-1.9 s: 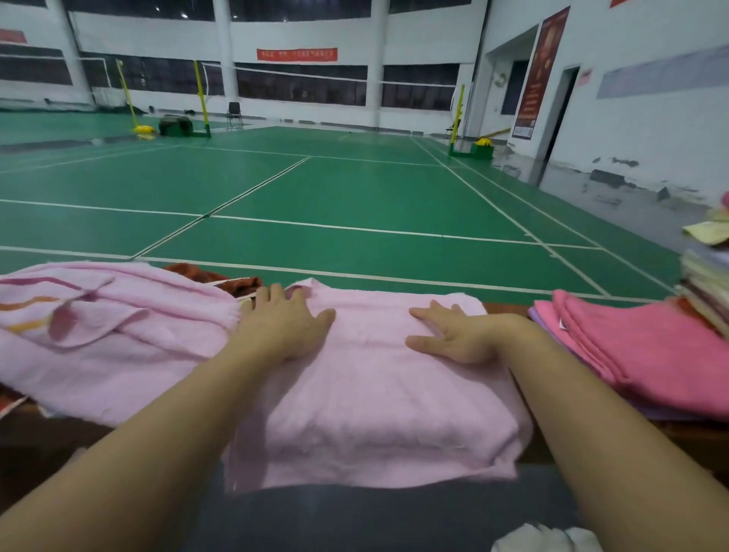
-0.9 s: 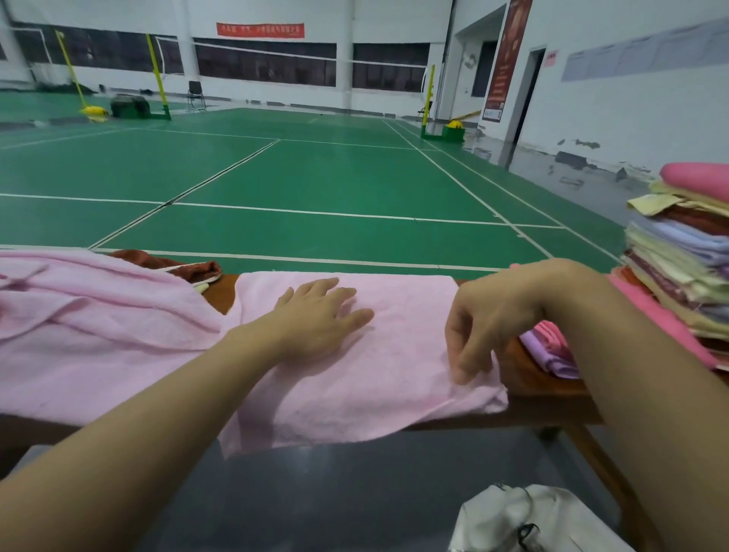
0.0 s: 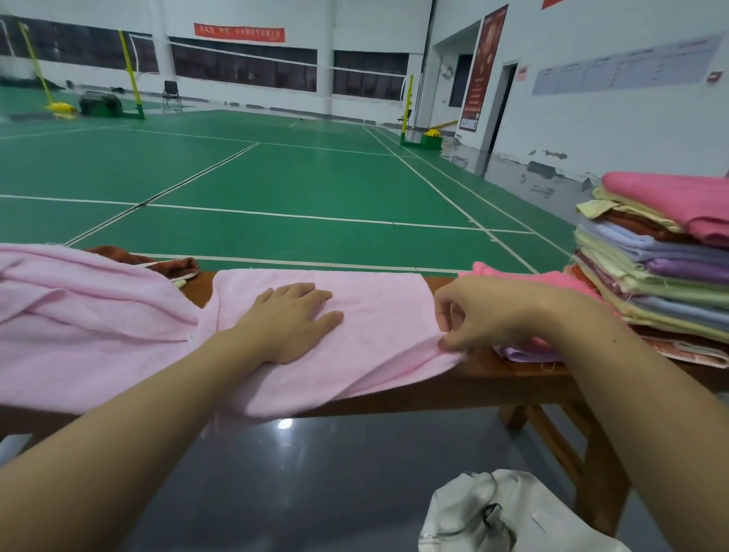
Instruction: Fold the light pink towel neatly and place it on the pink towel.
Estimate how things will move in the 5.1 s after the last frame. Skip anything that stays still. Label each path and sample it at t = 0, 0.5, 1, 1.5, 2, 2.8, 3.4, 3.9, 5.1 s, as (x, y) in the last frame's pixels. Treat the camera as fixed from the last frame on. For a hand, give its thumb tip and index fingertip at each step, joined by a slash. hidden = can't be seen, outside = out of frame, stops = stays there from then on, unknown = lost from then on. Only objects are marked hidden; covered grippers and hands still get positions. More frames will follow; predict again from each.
light pink striped towel: (336, 339) (341, 344) (336, 347) (326, 345) (331, 342) (331, 330) (331, 284) (331, 291) (387, 344)
left hand: (339, 312)/(331, 291) (339, 312)/(331, 291) (290, 317)/(285, 310) (244, 335)/(254, 304) (255, 319)/(257, 301) (252, 304)/(249, 299) (261, 248)/(246, 246) (247, 294)/(242, 281) (339, 314)/(305, 300)
right hand: (441, 344)/(447, 336) (439, 372)/(460, 370) (385, 314)/(380, 301) (386, 322)/(380, 299) (395, 317)/(388, 301) (403, 290)/(413, 291) (405, 251)/(405, 252) (416, 295)/(418, 295) (375, 301)/(378, 297)

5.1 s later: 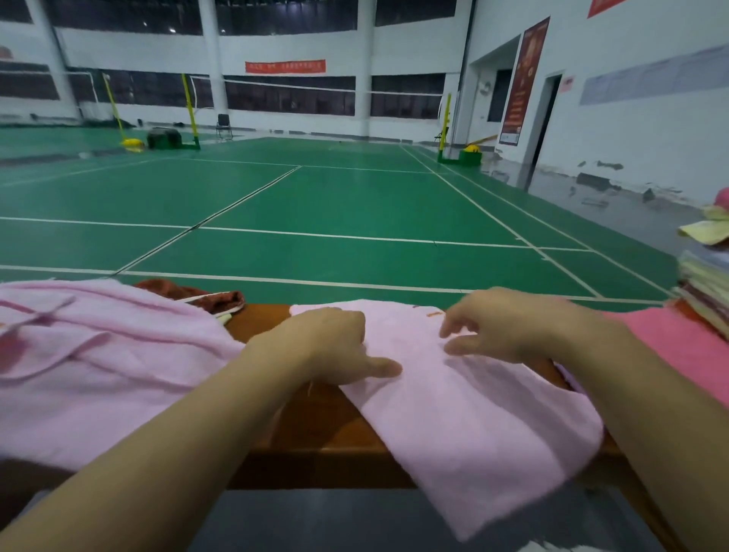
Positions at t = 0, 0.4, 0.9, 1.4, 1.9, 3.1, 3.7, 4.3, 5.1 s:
light pink striped towel: (456, 398) (409, 401) (414, 412) (419, 389) (407, 290) (394, 395) (466, 364) (714, 329) (718, 352)
left hand: (399, 361)/(358, 340) (360, 344)/(362, 318) (362, 366)/(363, 344) (352, 307)/(341, 306) (354, 248)/(344, 241) (336, 318)/(296, 330) (388, 303)/(368, 298) (613, 304)/(619, 292) (623, 341)/(601, 308)
right hand: (441, 346)/(442, 339) (428, 371)/(420, 340) (424, 380)/(422, 351) (422, 318)/(428, 312) (434, 262)/(432, 254) (441, 318)/(489, 347) (448, 311)/(464, 294) (724, 293)/outside (619, 329)/(608, 307)

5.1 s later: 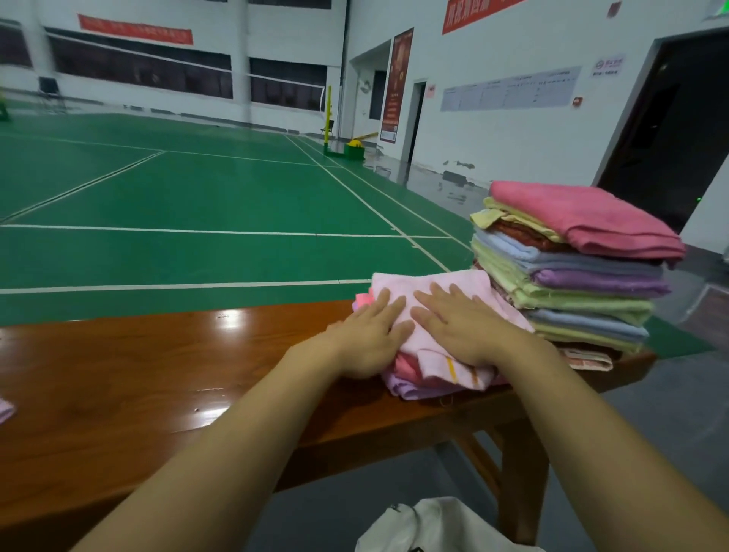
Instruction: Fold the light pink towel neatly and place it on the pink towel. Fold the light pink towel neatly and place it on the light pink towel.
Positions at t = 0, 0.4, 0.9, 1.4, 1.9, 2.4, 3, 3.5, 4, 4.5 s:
light pink striped towel: (442, 324) (458, 330) (464, 310) stops
light pink striped towel: (5, 410) (5, 410) (5, 410) outside (90, 386) (176, 375) (164, 358) (161, 328) (204, 336) (176, 316)
left hand: (414, 320)/(406, 291) (320, 291)/(306, 253) outside outside outside (79, 336)/(55, 349) (46, 261)/(52, 293) outside outside outside
right hand: (416, 308)/(415, 289) (386, 279)/(408, 282) outside/(19, 319) outside (255, 311)/(256, 315) (238, 345)/(254, 309) (238, 260)/(249, 296) (228, 303)/(274, 294) (248, 277)/(293, 302) (279, 306)/(303, 313)

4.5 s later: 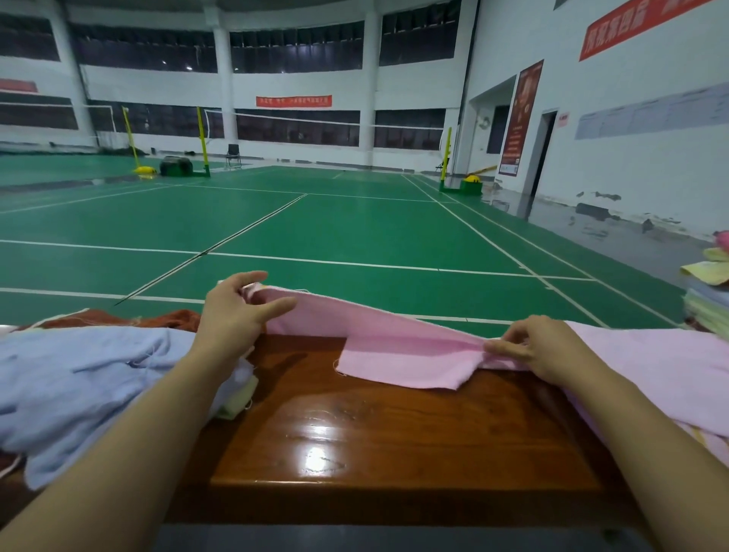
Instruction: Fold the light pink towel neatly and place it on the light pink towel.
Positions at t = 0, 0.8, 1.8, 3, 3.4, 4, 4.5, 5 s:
light pink striped towel: (399, 344) (406, 332) (338, 447) (321, 420) (406, 428) (436, 453) (356, 456) (378, 455)
left hand: (299, 304)/(269, 279) (251, 277)/(248, 287) (98, 436)/(55, 428) (425, 411)/(392, 364) (542, 425)/(495, 376) (332, 312)/(352, 347) (275, 377)/(260, 370) (337, 368)/(325, 352)
right hand: (478, 345)/(498, 355) (483, 310)/(519, 324) (527, 415)/(565, 448) (550, 348)/(544, 327) (643, 295)/(630, 281) (420, 286)/(422, 251) (372, 336)/(378, 349) (410, 388)/(413, 361)

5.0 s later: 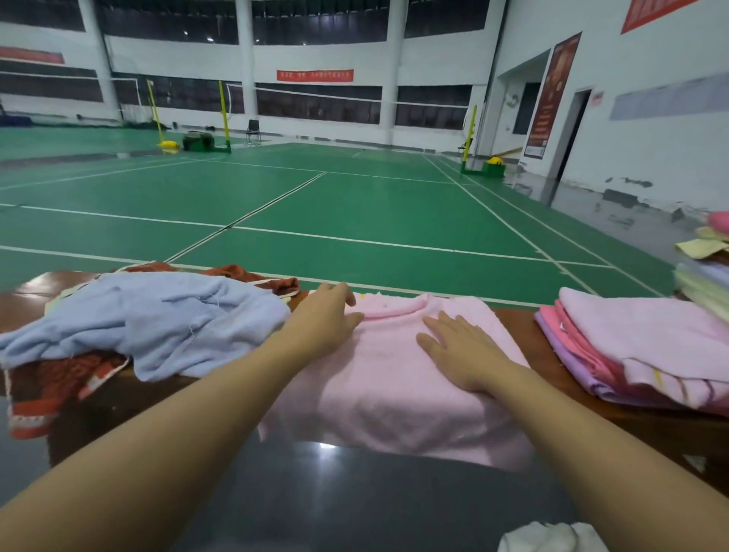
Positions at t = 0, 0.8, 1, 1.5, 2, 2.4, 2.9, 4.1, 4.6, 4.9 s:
light pink striped towel: (393, 381) (419, 382) (421, 382) (421, 375) (423, 380) (423, 379) (428, 373) (418, 255) (419, 335) (421, 341)
left hand: (362, 314)/(351, 302) (380, 296)/(365, 312) (389, 301)/(376, 305) (369, 261)/(360, 270) (358, 287)/(341, 283) (393, 317)/(386, 311) (380, 328)/(381, 310) (349, 223)/(345, 222) (386, 300)/(372, 304) (416, 340)/(385, 313)
right hand: (421, 334)/(425, 316) (444, 318)/(455, 323) (448, 312)/(458, 324) (451, 307)/(461, 325) (450, 304)/(447, 306) (443, 318)/(441, 300) (482, 341)/(472, 323) (492, 236)/(493, 237) (480, 302)/(475, 304) (458, 329)/(448, 315)

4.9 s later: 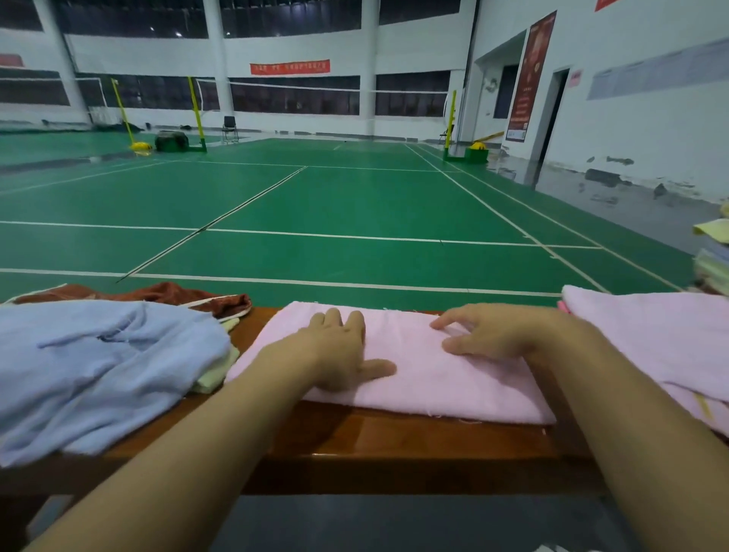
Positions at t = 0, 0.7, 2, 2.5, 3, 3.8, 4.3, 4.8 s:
light pink striped towel: (399, 364) (410, 405) (397, 373) (396, 376) (391, 370) (379, 350) (414, 329) (661, 279)
left hand: (392, 365)/(355, 330) (376, 386)/(372, 339) (351, 359)/(341, 348) (381, 380)/(378, 381) (340, 316)/(299, 330) (345, 323)/(330, 301) (376, 303)/(375, 282) (595, 275)/(577, 250)
right hand: (443, 347)/(431, 328) (422, 377)/(409, 335) (445, 338)/(445, 337) (404, 344)/(390, 340) (425, 314)/(470, 344) (403, 325)/(430, 288) (447, 303)/(422, 293) (727, 249)/(681, 237)

